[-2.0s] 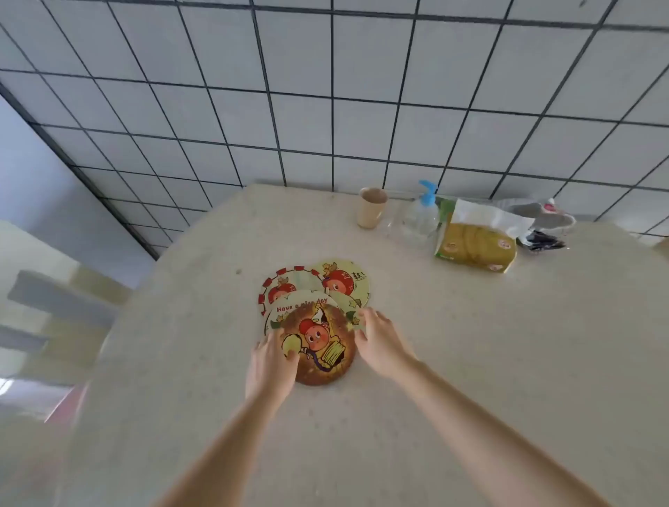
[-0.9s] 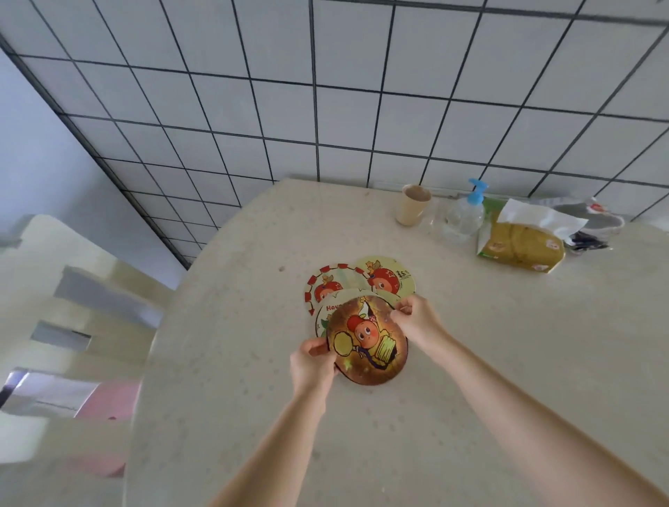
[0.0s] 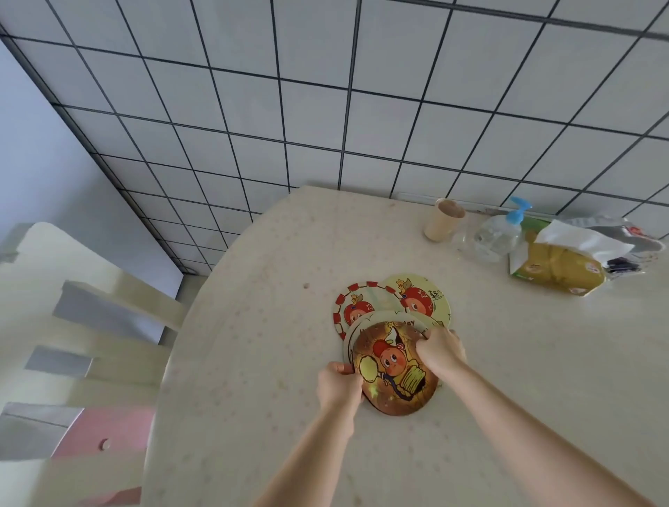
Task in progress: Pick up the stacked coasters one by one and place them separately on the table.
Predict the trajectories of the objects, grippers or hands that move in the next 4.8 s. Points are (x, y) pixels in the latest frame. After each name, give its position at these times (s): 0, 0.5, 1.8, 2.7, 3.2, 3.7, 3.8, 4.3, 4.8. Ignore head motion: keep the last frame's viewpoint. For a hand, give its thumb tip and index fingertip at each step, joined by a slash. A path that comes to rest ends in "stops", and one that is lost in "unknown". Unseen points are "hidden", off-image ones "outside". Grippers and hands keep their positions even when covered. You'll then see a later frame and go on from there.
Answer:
brown cartoon coaster: (394, 367) (337, 318) (296, 323) (276, 422) stops
"Have a nice day" coaster: (376, 320) (327, 270) (295, 290) stops
pink toast cartoon coaster: hidden (382, 359) (382, 359) (382, 359) (386, 352) (386, 357) (387, 366) (386, 429) outside
pale "We are Twinkle Twinkle" coaster: hidden (397, 403) (397, 403) (397, 403) (397, 403) (402, 406) (404, 418) (410, 495) outside
left hand: (356, 383)/(358, 372) (311, 347)/(312, 334) (256, 322)/(254, 316) (242, 397)/(248, 383) (331, 364)/(330, 346) (363, 371)/(366, 365) (364, 383)/(366, 374) (362, 455)/(361, 440) outside
right hand: (423, 341)/(423, 350) (346, 280)/(347, 289) (332, 306)/(324, 307) (321, 439)/(315, 440) (429, 380)/(415, 382) (416, 343)/(423, 343) (416, 352)/(424, 348) (425, 419)/(422, 394) outside

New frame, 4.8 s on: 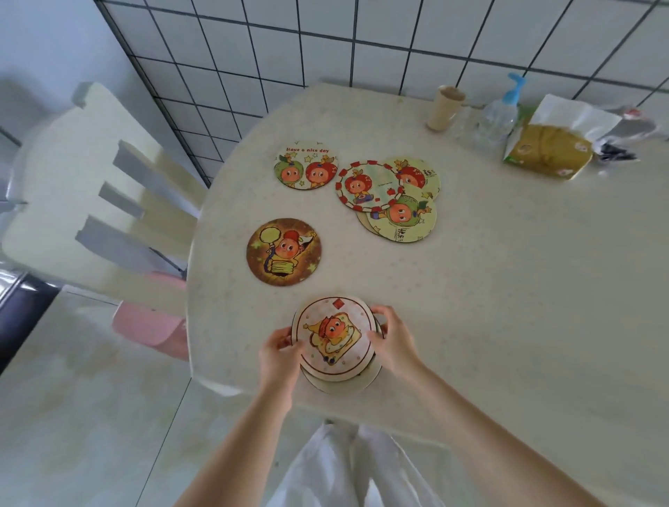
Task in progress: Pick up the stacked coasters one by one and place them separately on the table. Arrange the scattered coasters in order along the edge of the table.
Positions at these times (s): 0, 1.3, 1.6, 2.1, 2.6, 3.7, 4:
pink toast cartoon coaster: (334, 337) (452, 381) (465, 386) (456, 378) stops
pale "We are Twinkle Twinkle" coaster: (343, 385) (343, 349) stops
red checkered-rim coaster: (369, 186) (369, 186) (369, 186) (369, 186) (369, 186) (397, 209) (401, 210)
green coaster with green-apple character: (402, 213) (402, 213) (402, 213) (402, 213) (402, 213) (410, 234) (417, 236)
left hand: (306, 346)/(305, 333) (422, 376)/(427, 372) (434, 385)/(433, 373) (404, 332)/(401, 322) (363, 219)/(360, 211) (371, 205)/(375, 205) (377, 209)/(383, 209)
right hand: (371, 331)/(369, 310) (496, 378)/(497, 370) (516, 386)/(512, 377) (511, 325)/(500, 322) (445, 215)/(439, 213) (430, 195)/(421, 201) (430, 208)/(423, 208)

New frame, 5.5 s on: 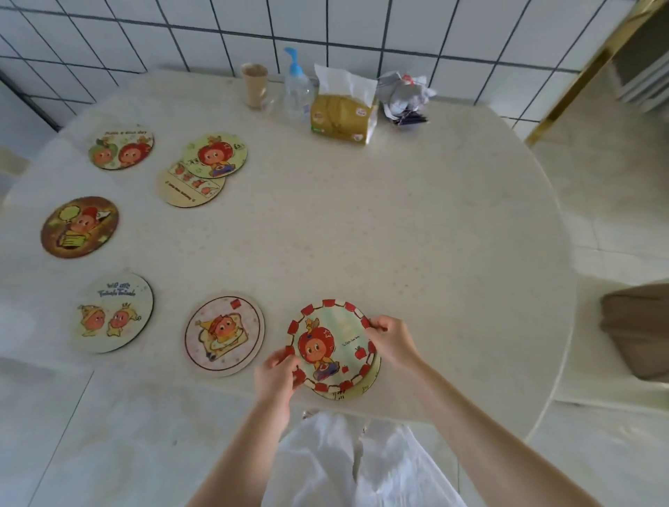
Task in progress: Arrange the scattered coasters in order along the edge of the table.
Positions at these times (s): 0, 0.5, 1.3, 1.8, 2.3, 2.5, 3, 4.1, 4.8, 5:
red checkered-rim coaster: (332, 346) (332, 341) (439, 363) (448, 367) (442, 371) stops
green coaster with green-apple character: (350, 392) (336, 388) (335, 347) stops
green coaster with red-apple character: (215, 155) (215, 155) (215, 155) (215, 155) (215, 155) (215, 155) (215, 155) (191, 168) (188, 176) (197, 181)
tan coaster with four characters: (190, 185) (190, 185) (190, 185) (190, 185) (190, 185) (190, 185) (190, 185) (215, 212) hidden hidden
left hand: (298, 362)/(300, 355) (294, 349)/(303, 342) (414, 359)/(415, 347) (421, 359)/(428, 354) (340, 299)/(342, 288) (275, 260)/(280, 252) (187, 178)/(188, 173) (159, 179)/(163, 168) (160, 186)/(158, 174) (163, 189)/(162, 178)
right hand: (367, 329)/(362, 337) (375, 337)/(364, 336) (492, 369)/(483, 362) (505, 376)/(492, 368) (429, 277)/(419, 276) (359, 227)/(357, 233) (255, 153)/(255, 158) (210, 151)/(211, 156) (204, 165)/(206, 160) (215, 168)/(215, 162)

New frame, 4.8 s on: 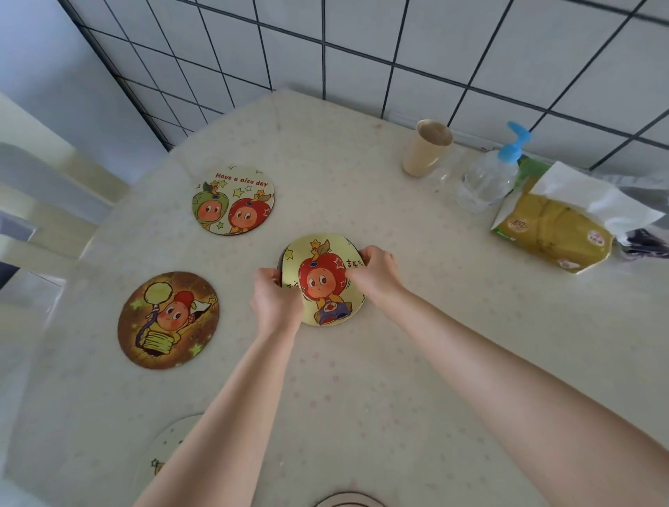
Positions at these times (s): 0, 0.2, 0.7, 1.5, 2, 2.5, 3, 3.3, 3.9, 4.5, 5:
green coaster with red-apple character: (323, 279) (339, 299) (507, 506) outside outside outside outside outside outside outside outside
left hand: (288, 295)/(287, 276) (297, 312)/(298, 294) outside/(455, 494) outside outside outside outside outside outside outside outside
right hand: (351, 273)/(350, 259) (371, 289)/(370, 275) outside/(559, 502) outside outside outside outside outside outside outside outside

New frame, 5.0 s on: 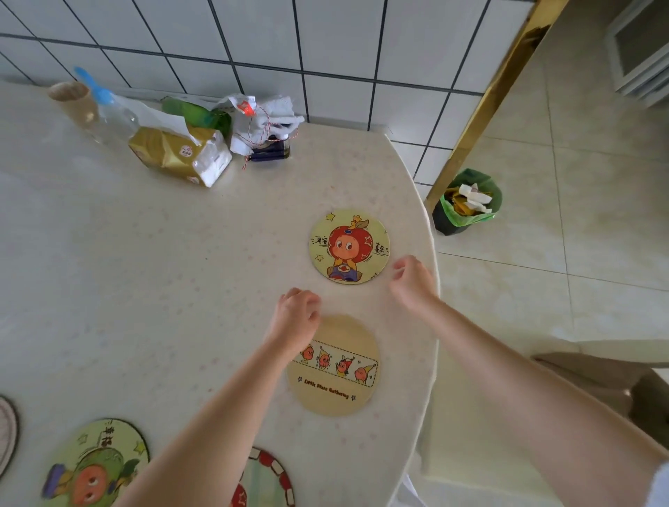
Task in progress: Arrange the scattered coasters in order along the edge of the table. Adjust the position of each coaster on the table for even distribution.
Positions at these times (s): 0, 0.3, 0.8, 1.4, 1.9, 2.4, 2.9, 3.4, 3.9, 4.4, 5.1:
red checkered-rim coaster: (266, 481) (266, 481) (266, 481) (266, 481) (266, 481) (267, 483) (256, 503) outside stops
green coaster with green-apple character: (94, 468) (94, 468) (94, 468) (94, 468) (94, 468) (115, 464) (115, 463) (110, 476) (90, 490) (89, 484) (109, 491)
left hand: (315, 309)/(319, 299) (302, 348)/(305, 332) (283, 364)/(287, 351) (273, 378)/(278, 359) (147, 481)/(163, 459) outside/(46, 477) outside/(43, 474) (48, 504)/outside outside outside outside
right hand: (401, 273)/(396, 266) (383, 371)/(382, 354) (376, 386)/(372, 371) (369, 399)/(374, 379) outside/(300, 480) outside outside outside outside/(246, 492) outside/(221, 504) outside/(121, 494)

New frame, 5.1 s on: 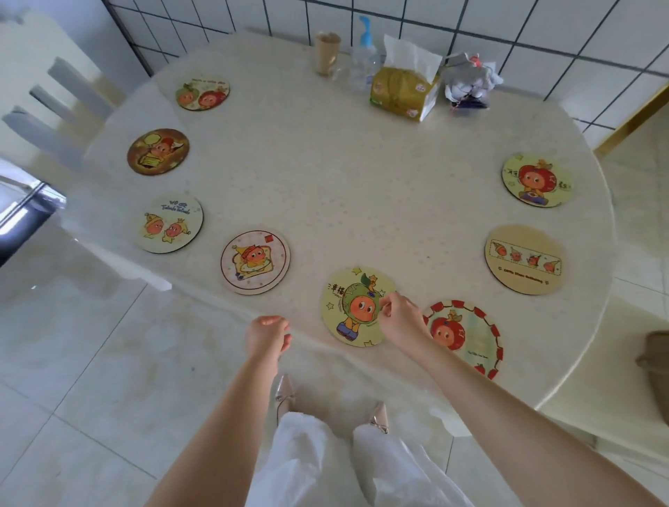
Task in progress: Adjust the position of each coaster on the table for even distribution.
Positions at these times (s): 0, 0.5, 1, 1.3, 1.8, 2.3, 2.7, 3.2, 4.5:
pink toast cartoon coaster: (255, 261) (255, 261) (260, 263) (259, 259) (268, 264) (259, 260) (285, 265) stops
left hand: (281, 325)/(284, 320) (152, 263)/(153, 255) (141, 245)/(145, 245) (141, 247)/(145, 242) (138, 247)/(143, 240) (136, 241)/(140, 238) (133, 235)/(131, 234) (119, 224)/(119, 223) (136, 140)/(136, 134)
right hand: (384, 309)/(381, 302) (282, 258)/(285, 258) (280, 255)/(279, 254) (271, 255)/(274, 244) (269, 275)/(275, 265) (244, 241)/(256, 236) (177, 246)/(172, 243) (170, 238)/(175, 241) (188, 148)/(184, 145)

